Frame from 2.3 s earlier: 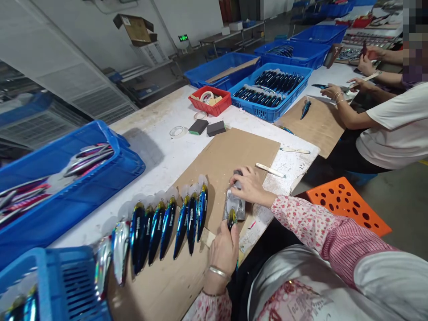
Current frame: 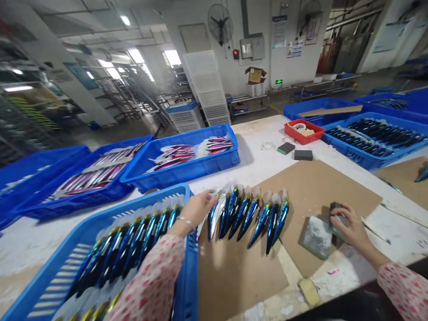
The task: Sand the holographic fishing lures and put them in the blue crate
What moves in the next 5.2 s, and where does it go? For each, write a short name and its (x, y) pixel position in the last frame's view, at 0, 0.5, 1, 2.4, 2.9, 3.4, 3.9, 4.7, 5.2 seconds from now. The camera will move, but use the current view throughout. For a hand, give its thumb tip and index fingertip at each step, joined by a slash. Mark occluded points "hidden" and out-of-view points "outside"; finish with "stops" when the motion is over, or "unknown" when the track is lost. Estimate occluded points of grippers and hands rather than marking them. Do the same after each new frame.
blue holographic fishing lure: (229, 212) (245, 196) (302, 254) (309, 253) stops
worn gray sanding sponge: (338, 218) (336, 216) (335, 213) (320, 209) (331, 207) (323, 212) (325, 226) (322, 208) (323, 216)
left hand: (213, 198)/(211, 193) (252, 195)/(247, 191) (311, 255)/(302, 237) (317, 256)/(306, 246) (319, 254)/(305, 244) stops
right hand: (332, 217)/(332, 215) (331, 215)/(328, 214) (329, 214)/(327, 211) (313, 217)/(312, 213) (321, 207)/(320, 205) (317, 220)/(316, 216) stops

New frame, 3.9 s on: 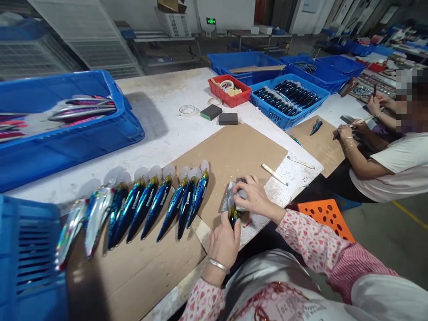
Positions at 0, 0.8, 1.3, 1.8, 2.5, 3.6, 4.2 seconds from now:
blue holographic fishing lure: (232, 219) (232, 219) (233, 218) (233, 222) (231, 221) (229, 222) (222, 222)
worn gray sanding sponge: (241, 192) (239, 176) (240, 184) (240, 190) (239, 194) (236, 192) (247, 180)
left hand: (236, 219)/(228, 214) (235, 219)/(228, 214) (235, 219)/(228, 213) (236, 219)/(229, 214) (234, 219)/(228, 213) (233, 219)/(230, 215) (226, 222)/(219, 220)
right hand: (234, 191)/(233, 187) (234, 187)/(233, 184) (233, 189)/(233, 186) (234, 190)/(234, 186) (234, 194)/(233, 191) (232, 197)/(231, 192) (242, 183)/(240, 181)

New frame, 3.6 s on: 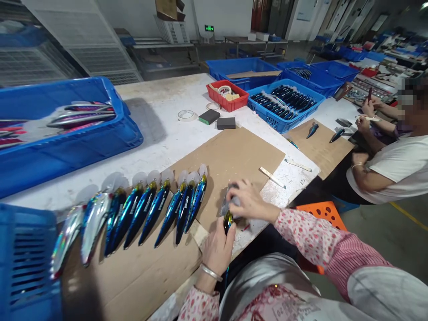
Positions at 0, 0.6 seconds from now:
worn gray sanding sponge: (234, 195) (245, 183)
left hand: (231, 223)/(228, 219) (224, 226)/(217, 224)
right hand: (230, 200)/(229, 196) (240, 187)/(238, 184)

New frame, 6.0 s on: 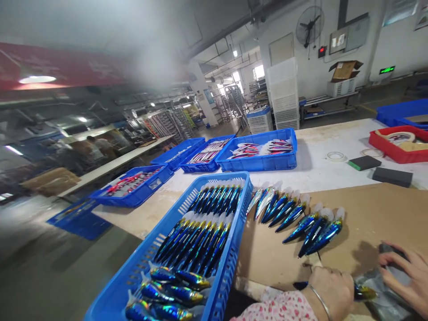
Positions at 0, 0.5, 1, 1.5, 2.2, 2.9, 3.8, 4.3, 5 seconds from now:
blue holographic fishing lure: (351, 291) (353, 278) (365, 291) (365, 291) (361, 290) (357, 286) (357, 283) (363, 312) (362, 308)
worn gray sanding sponge: hidden (418, 252) (391, 268) (396, 254) (386, 265) (395, 250) (412, 249) (406, 278) (395, 265)
left hand: (356, 298)/(344, 283) (367, 290)/(356, 269) (374, 297)/(358, 275) (373, 296)/(358, 276) (370, 293)/(358, 274) (371, 292)/(361, 275) (358, 289)/(360, 265) (392, 317)/(371, 282) (387, 308)/(372, 281)

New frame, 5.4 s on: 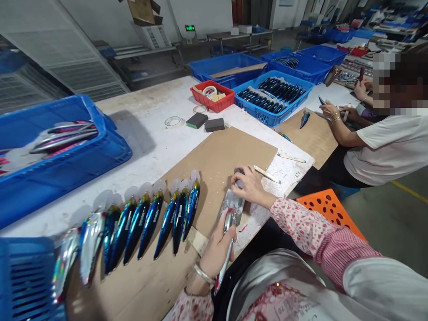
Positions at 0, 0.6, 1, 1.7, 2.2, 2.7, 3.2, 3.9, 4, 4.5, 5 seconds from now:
blue holographic fishing lure: (227, 237) (227, 239) (228, 237) (225, 227) (221, 220) (222, 222) (221, 221) (221, 221) (222, 221) (222, 217) (215, 218)
worn gray sanding sponge: (239, 179) (238, 177) (234, 188) (246, 173) (223, 188) (238, 183) (221, 189) (221, 190) (226, 188) (242, 180) (226, 191)
left hand: (234, 223)/(228, 209) (234, 224)/(228, 211) (234, 225)/(228, 212) (231, 230)/(227, 211) (221, 224)/(221, 210) (221, 223)/(222, 208) (221, 224)/(219, 211) (222, 224)/(220, 213) (222, 223)/(220, 211) (224, 221)/(221, 208) (223, 219)/(220, 208)
right hand: (233, 190)/(231, 186) (232, 192)/(231, 188) (229, 192)/(228, 189) (240, 171)/(239, 169) (224, 197)/(223, 193) (228, 195)/(226, 192) (224, 195)/(223, 191) (224, 197)/(222, 192) (226, 197)/(224, 193) (234, 192)/(232, 189) (224, 201)/(222, 196)

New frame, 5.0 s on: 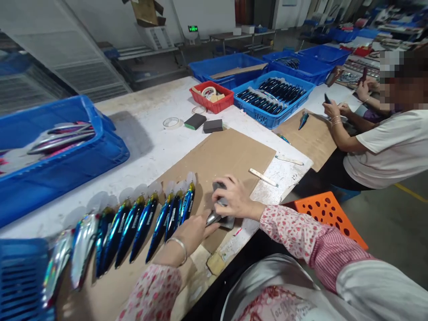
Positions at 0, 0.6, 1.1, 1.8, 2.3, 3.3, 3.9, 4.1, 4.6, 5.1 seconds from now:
worn gray sanding sponge: (220, 194) (239, 178) stops
flat wooden-handled scraper: (263, 177) (265, 179) (263, 198) (251, 219) (249, 221) (251, 222) stops
left hand: (216, 223)/(215, 212) (219, 217)/(219, 210) (225, 212)/(219, 212) (223, 213)/(218, 211) stops
right hand: (218, 204)/(216, 200) (268, 185)/(268, 179) (246, 198)/(241, 196) (234, 213)/(237, 214) (232, 214)/(234, 214) (234, 215)/(237, 216) (233, 215)/(236, 215) (234, 215)/(237, 216) stops

